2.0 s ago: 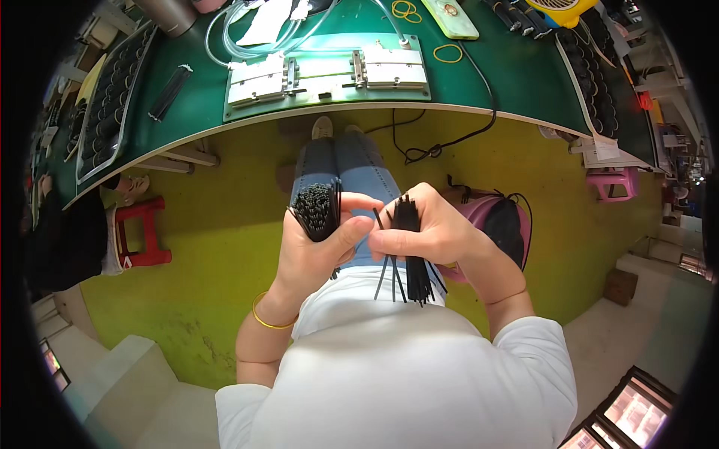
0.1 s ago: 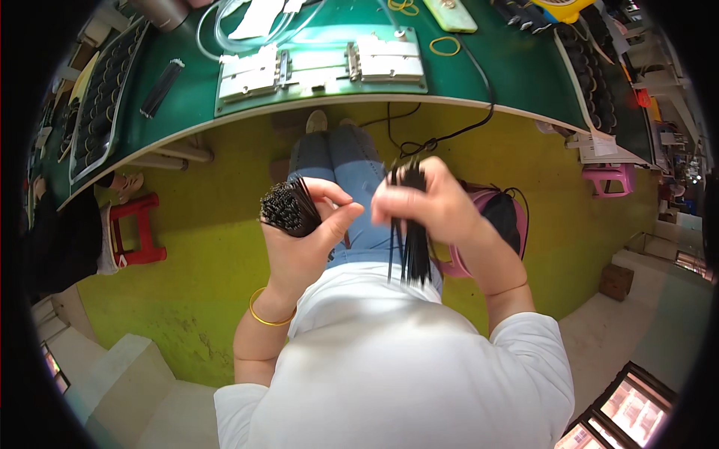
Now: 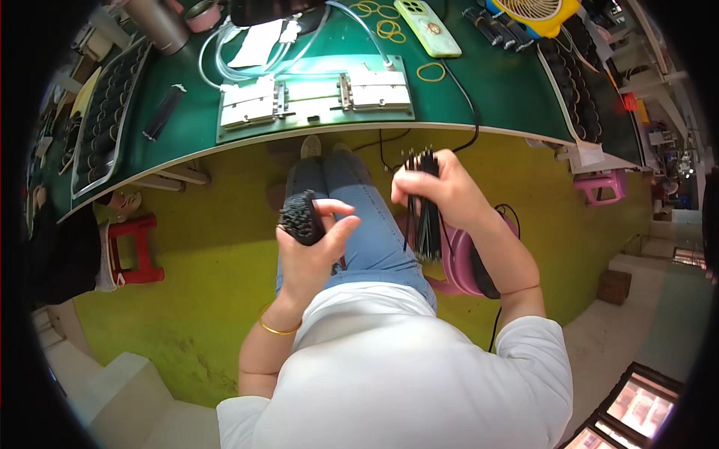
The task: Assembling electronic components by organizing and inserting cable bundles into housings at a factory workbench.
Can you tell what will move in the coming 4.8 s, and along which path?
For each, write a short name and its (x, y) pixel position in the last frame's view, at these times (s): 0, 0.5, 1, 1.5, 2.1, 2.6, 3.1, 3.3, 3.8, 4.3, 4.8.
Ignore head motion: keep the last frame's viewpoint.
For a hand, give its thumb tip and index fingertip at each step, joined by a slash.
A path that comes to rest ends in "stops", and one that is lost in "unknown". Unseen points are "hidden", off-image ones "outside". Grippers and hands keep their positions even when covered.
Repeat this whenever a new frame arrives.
thick bundle of black wires: (302, 219) (294, 245) (299, 246) (325, 218) (351, 248) (350, 251) (323, 212) (312, 188) (308, 161) stops
thin bundle of black wires: (424, 204) (409, 259) (411, 264) (492, 96) (505, 88) stops
left hand: (352, 222)/(344, 215) (359, 240)/(346, 235) (361, 244)/(351, 239) (365, 226)/(361, 215) (364, 261)/(367, 261) (360, 262)/(361, 257) (342, 219)/(347, 213) (335, 191)/(338, 182) (328, 156)/(331, 149) stops
right hand: (395, 189)/(395, 207) (375, 243)/(381, 261) (379, 252)/(384, 267) (476, 73)/(485, 91) (346, 246)/(337, 242) (321, 217)/(318, 201) (321, 200)/(329, 201) (320, 166)/(322, 169) (324, 123)/(317, 134) (325, 115)/(320, 130) (319, 122)/(317, 136)

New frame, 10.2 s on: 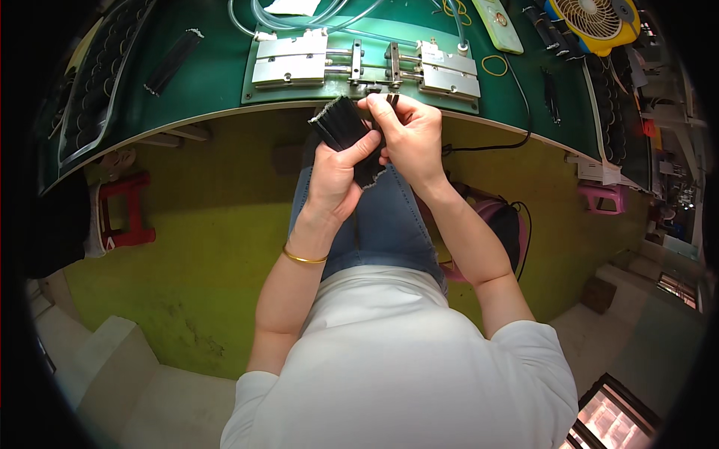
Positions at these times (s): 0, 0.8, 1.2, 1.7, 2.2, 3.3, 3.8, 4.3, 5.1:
thick bundle of black wires: (347, 134) (364, 150) (341, 143) (345, 134) stops
left hand: (377, 134)/(375, 124) (392, 153)/(391, 143) (376, 145)/(371, 138) (374, 130)/(370, 126) (376, 130)/(373, 124) (376, 132)/(371, 125) (378, 131)/(373, 123) (374, 133)/(372, 129) (380, 131)/(370, 127)
right hand: (372, 96)/(361, 106) (392, 117)/(380, 127) (373, 107)/(362, 116) (376, 95)/(364, 108) stops

